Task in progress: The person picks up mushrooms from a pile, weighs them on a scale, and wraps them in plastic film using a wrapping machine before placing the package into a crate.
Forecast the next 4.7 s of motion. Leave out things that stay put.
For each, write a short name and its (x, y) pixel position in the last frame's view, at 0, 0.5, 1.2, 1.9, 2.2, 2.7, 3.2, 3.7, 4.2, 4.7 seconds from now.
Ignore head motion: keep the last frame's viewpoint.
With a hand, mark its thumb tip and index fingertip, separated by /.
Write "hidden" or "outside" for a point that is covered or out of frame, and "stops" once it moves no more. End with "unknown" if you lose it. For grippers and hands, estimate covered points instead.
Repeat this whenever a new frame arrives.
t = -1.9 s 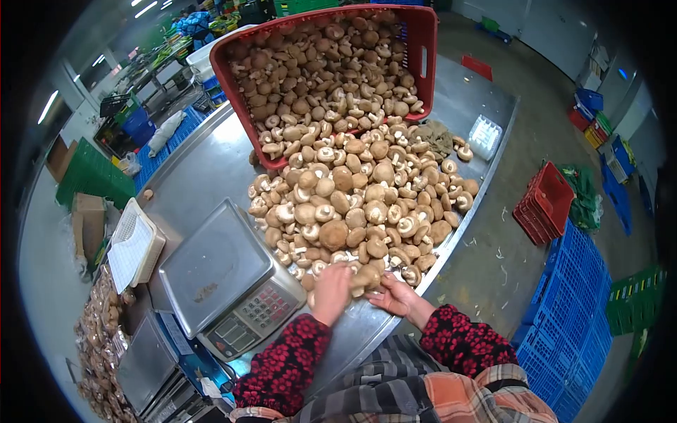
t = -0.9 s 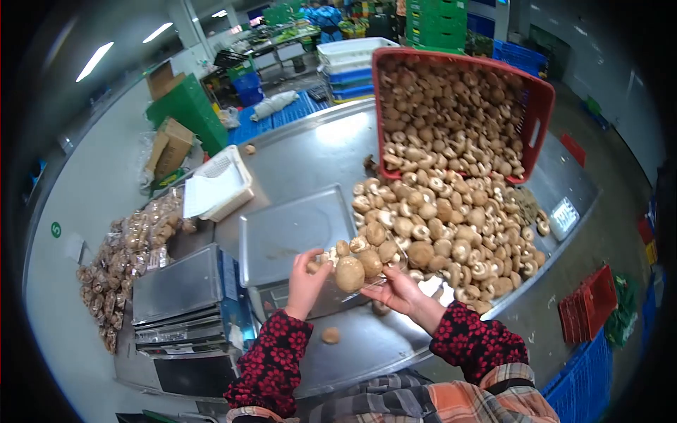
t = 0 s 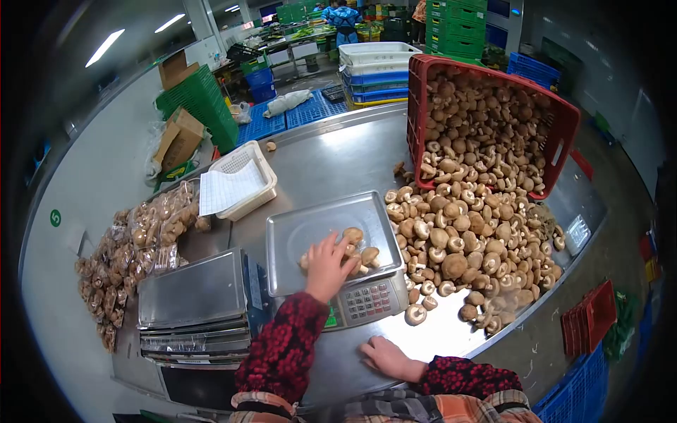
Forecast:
small brown mushroom: (369, 346) (369, 346) (369, 346) (356, 235) (356, 237) (356, 237) (356, 237) (356, 237) hidden hidden
large brown mushroom: hidden hidden hidden hidden hidden (411, 315) (399, 281) (382, 235) (351, 243) (363, 248)
left hand: (352, 258)/(344, 239) (348, 271)/(330, 244) (290, 248)/(282, 232) (354, 270)/(326, 242) (319, 267)/(292, 244) (279, 293)/(266, 276) (284, 306)/(274, 290) (301, 283)/(287, 267) (287, 260)/(277, 250) (306, 262)/(303, 254)
right hand: (367, 362)/(361, 350) (358, 226)/(358, 207) (400, 342)/(388, 329) (361, 238)/(361, 227) (403, 228)/(403, 215) (416, 327)/(413, 311) (415, 343)/(418, 332) (382, 247)/(387, 230) (377, 227)/(381, 218) (375, 250)/(376, 250)

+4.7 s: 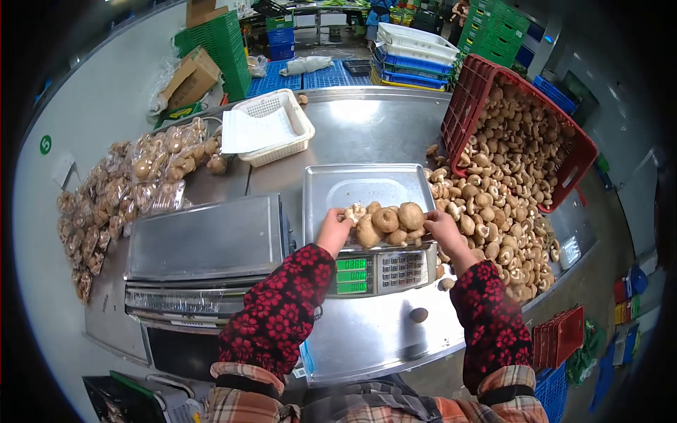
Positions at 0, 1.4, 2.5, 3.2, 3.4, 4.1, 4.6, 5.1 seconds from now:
clear plastic tray of mushrooms: (386, 224) (156, 253) (148, 259) (151, 386) (150, 389) (125, 405) (71, 345) hidden
large brown mushroom: (410, 216) (171, 243) (174, 246) hidden hidden hidden hidden hidden
left hand: (350, 220)/(344, 212) (136, 298)/(133, 299) (137, 249)/(142, 255) (160, 397)/(171, 401) (155, 406)/(164, 404) (126, 387)/(140, 382) (98, 348)/(104, 339) (184, 369)/(207, 385)
right hand: (422, 220)/(421, 220) (202, 299)/(213, 305) (189, 252)/(200, 258) (203, 334)/(211, 335) (184, 329)/(192, 331) (152, 372)/(156, 368) (154, 362)/(159, 359) (243, 422)/(245, 415)

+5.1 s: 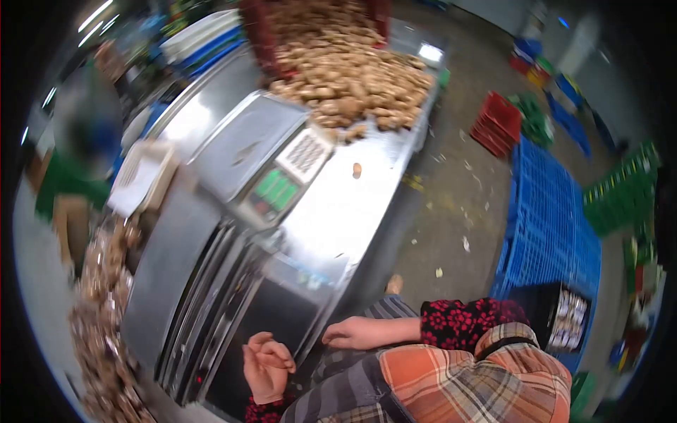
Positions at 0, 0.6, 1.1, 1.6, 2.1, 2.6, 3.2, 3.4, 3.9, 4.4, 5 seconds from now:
clear plastic tray of mushrooms: hidden hidden (419, 60) (419, 60) (419, 60) (403, 74) (372, 101) (390, 109) (453, 141) (391, 126) (386, 107)
left hand: (242, 346)/(270, 335) (378, 179)/(371, 175) (367, 161)/(359, 151) (367, 142)/(354, 140) (382, 133)/(370, 134) (357, 71)/(337, 68) (388, 83)/(380, 85) (400, 93)/(399, 94) (420, 118)/(423, 112) (395, 93)/(397, 87) (385, 71)/(378, 64)
right hand: (336, 344)/(331, 342) (442, 232)/(443, 238) (427, 130)/(424, 131) (391, 68)/(390, 65) (397, 58)/(398, 56) (419, 72)/(419, 70) (407, 90)/(403, 85) (422, 91)/(420, 91) (462, 116)/(459, 119) (401, 112)/(398, 114) (393, 93)/(390, 98)

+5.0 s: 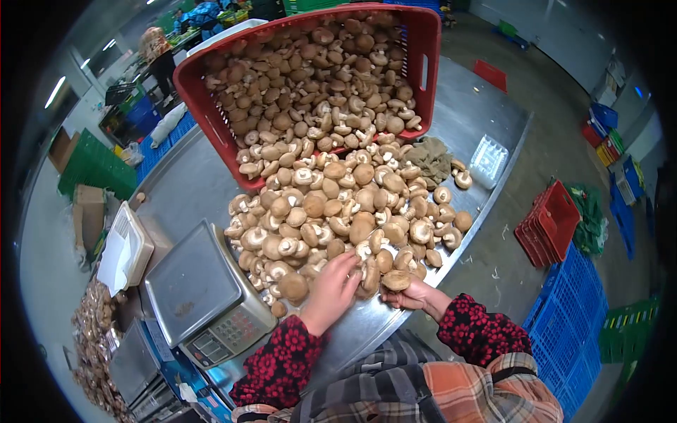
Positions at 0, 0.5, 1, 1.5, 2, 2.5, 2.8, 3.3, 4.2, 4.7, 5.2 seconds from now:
clear plastic tray of mushrooms: (383, 271) (295, 291) (196, 303) (191, 306) (183, 306) (184, 306) (184, 306) (178, 307) (166, 316) (166, 316) (168, 311)
round brown mushroom: (396, 280) (322, 290) (190, 315) (190, 324) (209, 344) (209, 344) (196, 323) (179, 290) (172, 298) stops
left hand: (356, 276)/(351, 252) (264, 303)/(251, 294) (172, 318)/(164, 304) (173, 323)/(162, 306) (172, 313)/(162, 301) (171, 322)/(159, 308) (168, 336)/(160, 327) (175, 319)/(151, 308) (141, 359)/(131, 348) (155, 339)/(149, 328) (161, 332)/(148, 313)
right hand: (385, 277)/(378, 282) (311, 291)/(304, 299) (201, 320)/(198, 322) (195, 320)/(198, 322) (177, 309)/(184, 299) (304, 373)/(297, 364) (272, 371)/(270, 359) (183, 310)/(173, 285) (295, 348)/(281, 342) (219, 306)/(223, 302) (192, 295)/(195, 292)

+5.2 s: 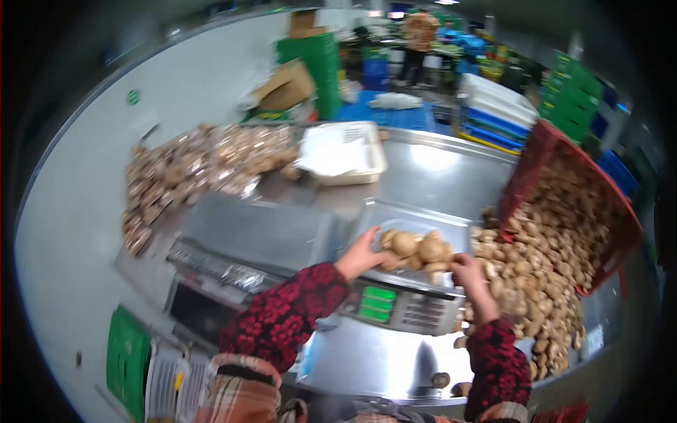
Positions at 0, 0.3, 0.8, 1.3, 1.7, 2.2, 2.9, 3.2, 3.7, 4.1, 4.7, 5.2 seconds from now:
clear plastic tray of mushrooms: (415, 252) (297, 229) (226, 227) (226, 227) (226, 227) (225, 229) (197, 302) (181, 314) (179, 320) (165, 309) hidden hidden
round brown mushroom: (432, 250) (312, 226) (236, 222) (236, 222) (236, 222) (234, 225) hidden hidden hidden hidden hidden hidden
left hand: (388, 258)/(376, 228) (266, 237)/(263, 210) (188, 231)/(187, 220) (186, 253)/(184, 255) (136, 193)/(137, 200) (211, 206)/(213, 206) (167, 292)/(170, 297) (157, 315)/(160, 320) (157, 294)/(169, 305) (151, 293)/(164, 292) (150, 239)/(165, 240) (278, 324)/(305, 337)
right hand: (447, 264)/(446, 263) (333, 243)/(335, 242) (251, 253)/(261, 256) (244, 276)/(255, 282) (203, 218)/(202, 226) (251, 218)/(259, 220) (224, 306)/(231, 318) (218, 296)/(220, 297) (186, 310)/(188, 313) (171, 297)/(176, 302) (248, 332)/(254, 329) (443, 387)/(456, 382)

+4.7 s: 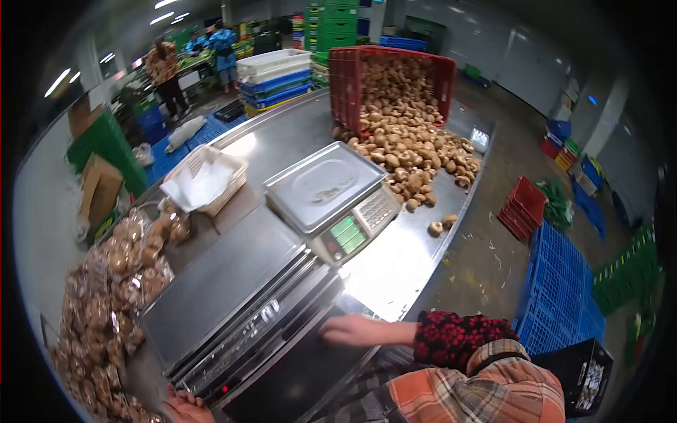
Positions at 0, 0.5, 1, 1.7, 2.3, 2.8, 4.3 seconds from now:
clear plastic tray of mushrooms: (479, 140) (479, 140) (479, 140) (479, 140) (478, 138) (454, 139) (423, 179)
left hand: (161, 404)/(170, 387) (350, 276)/(365, 269) (429, 242)/(434, 247) (438, 180)/(431, 166) (431, 177)/(421, 164) (447, 164)/(433, 157) (434, 163)/(425, 158)
right hand: (330, 335)/(326, 332) (438, 231)/(439, 223) (434, 226)/(435, 220) (444, 134)/(444, 132) (478, 148)/(477, 147) (468, 158)/(468, 154) (425, 190)/(422, 191)

